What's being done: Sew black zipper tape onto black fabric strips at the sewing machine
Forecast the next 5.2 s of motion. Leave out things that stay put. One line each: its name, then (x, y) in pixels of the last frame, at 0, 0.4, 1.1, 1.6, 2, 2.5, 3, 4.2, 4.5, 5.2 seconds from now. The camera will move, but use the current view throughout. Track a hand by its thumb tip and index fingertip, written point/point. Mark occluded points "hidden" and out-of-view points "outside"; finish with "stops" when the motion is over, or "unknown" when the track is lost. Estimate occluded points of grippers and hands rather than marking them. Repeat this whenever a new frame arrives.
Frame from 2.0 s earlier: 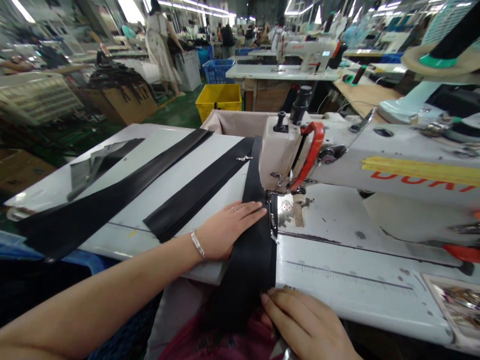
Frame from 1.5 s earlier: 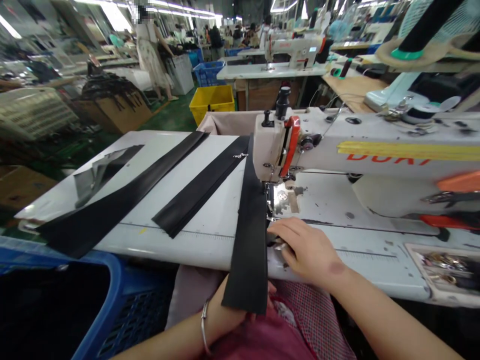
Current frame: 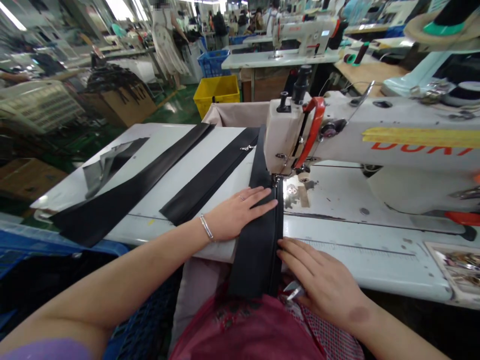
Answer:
black fabric strip with zipper: (259, 215) (262, 208) (262, 183) (259, 168) (258, 160) (258, 156) stops
black fabric strip with zipper: (212, 175) (212, 175) (212, 175) (212, 175) (212, 175) (212, 175) (212, 175) (302, 240) (300, 243) (298, 248)
plain black fabric strip: hidden hidden hidden hidden hidden hidden hidden (160, 161) (150, 181) (219, 255)
metal thread snips: (293, 291) (287, 283) (287, 263) (286, 230) (281, 210) (278, 203) (278, 198) hidden hidden hidden
left hand: (253, 222)/(271, 206) (253, 233)/(279, 213) (265, 237)/(280, 216) (269, 230)/(277, 213) (272, 211)/(276, 198) (272, 200)/(274, 192) (269, 202)/(273, 192) (161, 182)/(155, 177) (167, 203)/(165, 202) (215, 189)/(225, 176)
right hand: (303, 281)/(278, 254) (295, 271)/(278, 257) (294, 251)/(279, 242) (291, 224)/(279, 216) (286, 205)/(280, 198) (284, 198)/(280, 189) (284, 198)/(278, 185) (291, 272)/(282, 243) unknown

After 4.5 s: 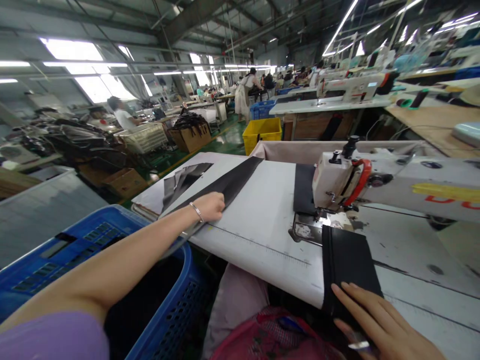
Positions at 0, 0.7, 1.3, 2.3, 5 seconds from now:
black fabric strip with zipper: (349, 281) (345, 290) (349, 293) (349, 291) (355, 312)
plain black fabric strip: (217, 195) (261, 270) (300, 275) (301, 275) hidden
left hand: (225, 214)/(223, 213) (264, 210)/(273, 201) (303, 242)/(322, 237) (302, 240)/(323, 234) unknown

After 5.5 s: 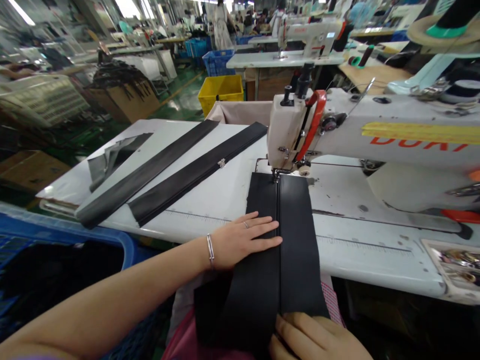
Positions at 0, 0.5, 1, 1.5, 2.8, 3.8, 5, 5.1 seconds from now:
black fabric strip with zipper: (299, 251) (298, 239) (298, 228) (296, 211) (297, 224) (296, 202) (292, 185) (291, 182)
plain black fabric strip: (255, 270) (259, 249) (262, 228) (262, 214) (262, 208) (263, 193) (261, 167) (261, 164)
metal thread snips: hidden hidden (288, 293) (288, 279) hidden (292, 283) (289, 223) (289, 217)
left hand: (252, 250)/(280, 241) (247, 248)/(278, 226) (250, 229)/(279, 210) (251, 224)/(279, 203) (256, 228)/(282, 213) (253, 227)/(280, 207) (267, 219)/(276, 205) (269, 214)/(276, 200)

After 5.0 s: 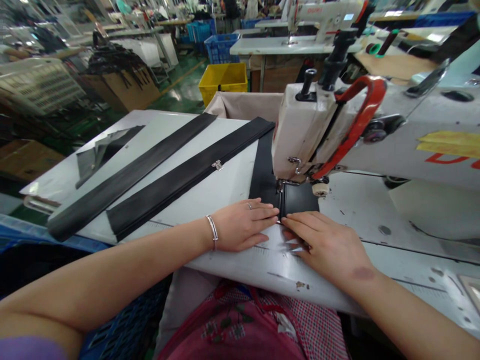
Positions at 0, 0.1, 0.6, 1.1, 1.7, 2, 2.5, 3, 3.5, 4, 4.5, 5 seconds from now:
black fabric strip with zipper: (194, 172) (194, 172) (194, 172) (194, 172) (187, 177) (222, 214) (307, 267) (318, 274) (312, 283) (312, 273) (311, 267) (308, 265)
black fabric strip with zipper: (299, 198) (299, 195) (297, 186) hidden hidden hidden hidden hidden hidden hidden hidden hidden
plain black fabric strip: (263, 180) (263, 175) (263, 163) (267, 159) (263, 155) stops
plain black fabric strip: hidden hidden hidden hidden hidden hidden (150, 159) (189, 252) (216, 269) (254, 266) stops
metal thread snips: (294, 245) (295, 237) (289, 215) (282, 234) (271, 263) (250, 275) (280, 259) (307, 245) (302, 243) (297, 241) (297, 242) (296, 237)
left hand: (268, 240)/(279, 221) (270, 233)/(280, 215) (276, 212)/(279, 200) (273, 211)/(280, 200) (214, 199)/(209, 182) (243, 240)/(239, 210) (151, 175)/(145, 172) (170, 255)/(196, 219) (220, 200)/(233, 183) (259, 226)/(281, 213) (263, 223)/(283, 213) (264, 219)/(284, 209)
right hand: (298, 236)/(285, 223) (297, 231)/(285, 217) (293, 208)/(286, 194) (294, 211)/(285, 192) (277, 254)/(263, 235) (255, 268)/(251, 252) (300, 298)/(285, 269) (301, 240)/(303, 218) (291, 233)/(282, 214) (292, 231)/(285, 214) (292, 231)/(287, 213) (292, 227)/(286, 209)

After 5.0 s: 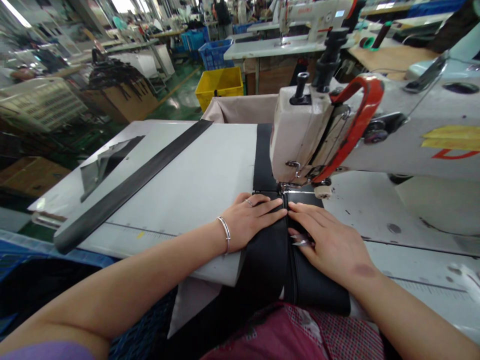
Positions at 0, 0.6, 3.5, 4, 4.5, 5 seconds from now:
black fabric strip with zipper: (315, 272) (314, 276) outside (327, 358) (318, 309) (311, 271)
plain black fabric strip: (263, 272) (260, 273) hidden (260, 313) (264, 292) (267, 263)
metal thread snips: (301, 241) (297, 231) hidden hidden hidden outside
left hand: (267, 224)/(287, 213) (262, 219)/(285, 203) unknown
right hand: (296, 230)/(289, 212) (298, 225)/(289, 207) outside outside unknown

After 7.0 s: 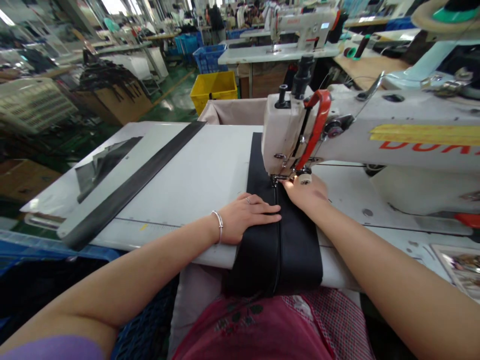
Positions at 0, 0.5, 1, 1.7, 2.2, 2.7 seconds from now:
black fabric strip with zipper: (298, 225) (296, 209) (296, 206) (294, 196) (291, 189) (288, 183)
plain black fabric strip: (259, 225) (260, 211) (260, 205) (259, 183) (257, 171) (257, 160)
metal thread snips: (295, 299) (296, 305) (295, 308) (293, 270) (289, 238) (287, 213)
left hand: (253, 234)/(282, 219) (251, 234)/(278, 212) (249, 234)/(279, 213) (262, 237)/(279, 212) (263, 231)/(275, 215) (269, 209)/(275, 198)
right hand: (283, 177)/(288, 180) (288, 293)/(280, 263) (301, 288)/(281, 263) (302, 256)/(279, 239) (293, 229)/(280, 214) (287, 208)/(279, 194)

